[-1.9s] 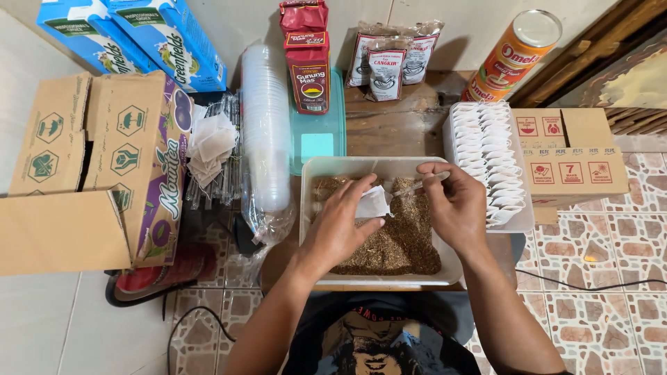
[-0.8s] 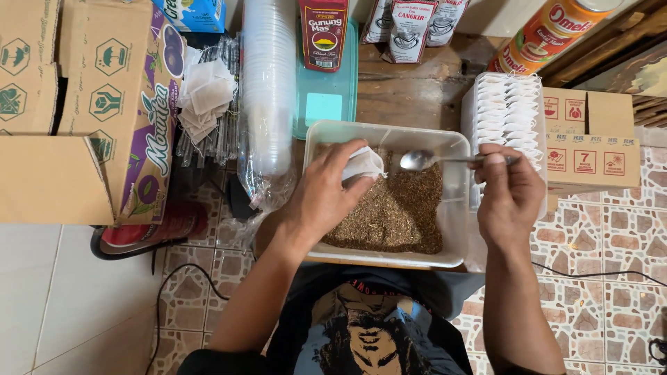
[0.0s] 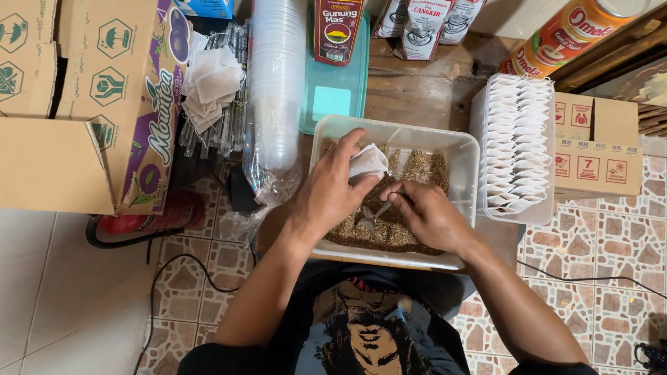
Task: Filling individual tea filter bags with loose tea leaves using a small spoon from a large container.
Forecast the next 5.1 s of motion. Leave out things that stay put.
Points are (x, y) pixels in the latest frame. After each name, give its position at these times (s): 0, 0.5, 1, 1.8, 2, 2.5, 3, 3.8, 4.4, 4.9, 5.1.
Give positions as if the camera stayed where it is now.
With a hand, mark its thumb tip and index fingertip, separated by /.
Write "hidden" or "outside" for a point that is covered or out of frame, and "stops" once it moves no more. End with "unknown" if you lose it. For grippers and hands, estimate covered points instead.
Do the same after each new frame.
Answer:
white tea filter bag: (368, 162) (367, 163) (374, 169) (375, 169) (372, 163) (368, 164) (362, 166) (370, 171) (369, 174) (367, 176) (376, 167)
small metal spoon: (382, 209) (399, 202) (450, 174) (407, 164) (399, 170) (396, 172) (409, 190) (385, 207) (435, 179) (421, 157) (418, 149)
left hand: (374, 180)/(364, 129) (374, 181)/(367, 132) (375, 187)/(377, 143) (381, 193)/(379, 146) (377, 183)/(377, 137) (372, 175)/(373, 133) (366, 174)/(357, 124) (374, 181)/(374, 153) (371, 186)/(374, 159) (371, 189)/(373, 161) (384, 195)/(375, 150)
right hand: (391, 195)/(382, 199) (416, 185)/(403, 180) (487, 159)/(481, 140) (427, 158)/(416, 148) (414, 178)/(402, 171) (421, 175)/(408, 168) (432, 182)/(422, 176) (399, 192)/(387, 193) (461, 159)/(453, 152) (449, 140)/(439, 132) (446, 138)/(434, 127)

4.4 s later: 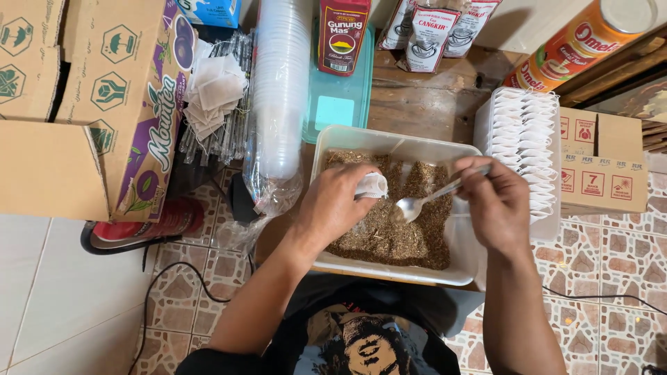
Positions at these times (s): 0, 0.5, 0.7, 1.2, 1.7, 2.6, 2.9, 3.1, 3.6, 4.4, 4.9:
white tea filter bag: (372, 186) (370, 188) (379, 179) (381, 178) (379, 176) (374, 167) (373, 173) (374, 178) (371, 178) stops
small metal spoon: (439, 193) (424, 171) (422, 162) (413, 161) (411, 158) (418, 154) (474, 152) (435, 184) (397, 194) (386, 219) (416, 200)
left hand: (374, 198)/(377, 172) (374, 202)/(376, 173) (387, 208)/(378, 163) (379, 201)/(381, 160) (379, 200)/(376, 153) (394, 200)/(375, 145) (384, 193)/(376, 152) (376, 197)/(377, 159) (385, 200)/(378, 150) (380, 197)/(378, 152) (379, 198)/(370, 154)
right hand: (466, 173)/(457, 165) (453, 154)/(444, 146) (451, 152)/(439, 141) (427, 152)/(416, 148) (428, 149)/(421, 141) (445, 146)/(434, 136) (525, 150)/(516, 142) (463, 171)/(450, 164) (410, 188)/(400, 184) (393, 204)/(382, 206) (434, 181)/(420, 174)

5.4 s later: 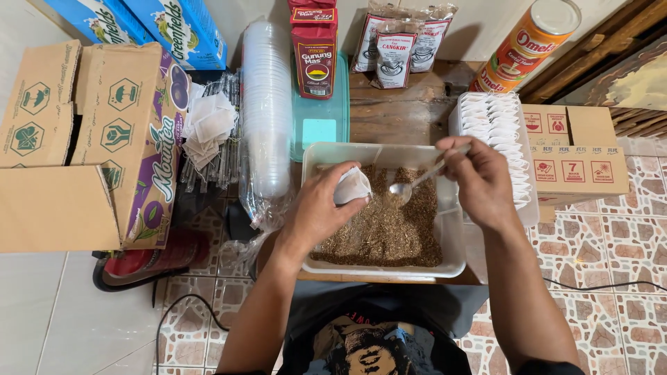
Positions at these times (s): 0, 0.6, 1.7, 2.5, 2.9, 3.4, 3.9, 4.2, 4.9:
white tea filter bag: (352, 186) (361, 189) (356, 181) (347, 175) (357, 168) (356, 169) (359, 171) (356, 169) (365, 180)
small metal spoon: (426, 174) (395, 159) (395, 159) (421, 149) (387, 192) (368, 211) (370, 224) (377, 216) (438, 178)
left hand: (362, 203)/(355, 163) (366, 219)/(359, 170) (356, 200)/(349, 169) (355, 196)/(349, 168) (369, 184)/(360, 145) (366, 186)/(352, 145) (370, 188)/(354, 150) (367, 184)/(353, 149) (372, 201)/(366, 169)
right hand: (450, 153)/(440, 146) (412, 141)/(400, 135) (415, 151)/(401, 149) (463, 136)/(452, 132) (403, 179)/(394, 173) (380, 197)/(370, 196) (372, 213)/(362, 212) (389, 198)/(376, 196) (462, 158)/(454, 144)

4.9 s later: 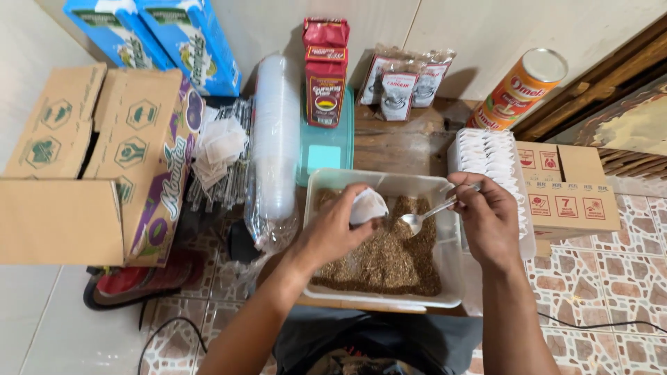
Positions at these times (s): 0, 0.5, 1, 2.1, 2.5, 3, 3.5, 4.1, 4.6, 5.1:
small metal spoon: (438, 208) (432, 185) (410, 190) (408, 194) (412, 187) (433, 200) (371, 235) (372, 252) (381, 247) (402, 235)
left hand: (374, 228)/(369, 197) (376, 232)/(372, 200) (376, 232)/(376, 184) (375, 221)/(376, 199) (374, 219)/(375, 203) (378, 221)/(365, 180) (375, 219)/(367, 180) (376, 226)/(368, 180) (377, 222)/(366, 181) (369, 218)/(357, 180)
right hand: (460, 191)/(452, 177) (453, 173)/(443, 161) (429, 182)/(420, 171) (430, 184)/(421, 180) (436, 181)/(426, 174) (464, 189)/(458, 188) (382, 225)/(375, 224) (379, 241)/(374, 242) (388, 231)/(380, 230) (421, 213)/(409, 206)

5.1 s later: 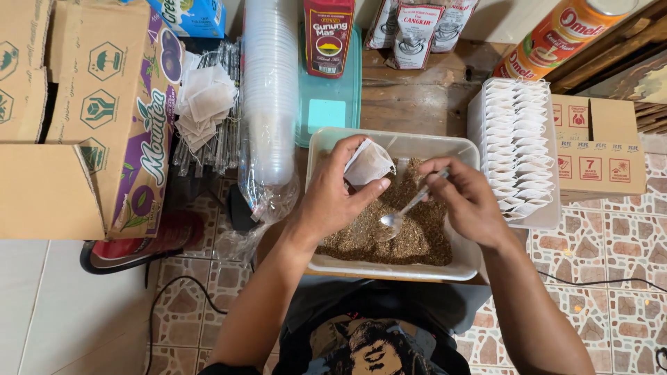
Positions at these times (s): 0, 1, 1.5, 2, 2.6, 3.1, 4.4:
white tea filter bag: (368, 165) (385, 171) (385, 175) (385, 171) (372, 156) stops
small metal spoon: (413, 202) (431, 141) (429, 156) (438, 147) (484, 137) (396, 184) (408, 200)
left hand: (378, 185)/(364, 140) (386, 194)/(383, 147) (382, 192)/(386, 152) (382, 190)/(381, 150) (371, 172)/(367, 139) (381, 182)/(369, 138) (376, 180)/(363, 136)
right hand: (435, 178)/(422, 170) (462, 124)/(458, 111) (451, 149)/(445, 133) (468, 137)/(463, 126) (537, 123)/(529, 116) (410, 176)/(404, 174) (423, 180)/(409, 173)

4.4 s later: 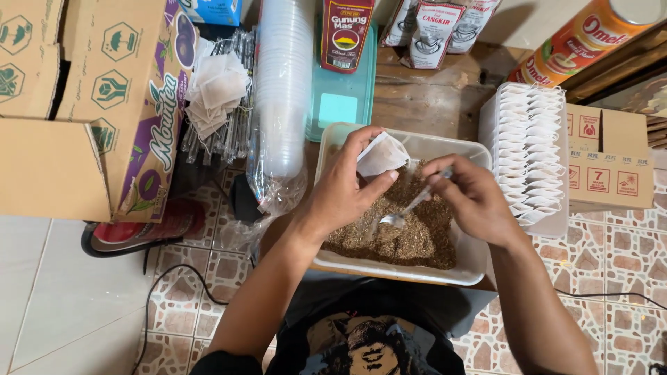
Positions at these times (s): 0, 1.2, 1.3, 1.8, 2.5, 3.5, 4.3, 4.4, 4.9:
white tea filter bag: (381, 155) (395, 172) (396, 172) (396, 178) (378, 173) (370, 173) (368, 169) (366, 168) (378, 178)
small metal spoon: (417, 200) (442, 151) (446, 151) (448, 161) (502, 160) (376, 216) (394, 206) (403, 202) (471, 168)
left hand: (387, 177)/(378, 132) (392, 192)/(390, 145) (393, 191)/(394, 150) (400, 203)/(396, 154) (388, 196)/(384, 154) (383, 188)/(371, 142) (384, 186)/(371, 147) (377, 180)/(364, 142) (390, 193)/(385, 157)
right hand: (434, 180)/(420, 173) (465, 148)/(461, 136) (471, 148)/(467, 134) (476, 155)/(471, 149) (566, 152)/(570, 135) (383, 196)/(379, 198) (399, 187)/(389, 187) (415, 185)/(403, 180) (503, 140)/(499, 137)

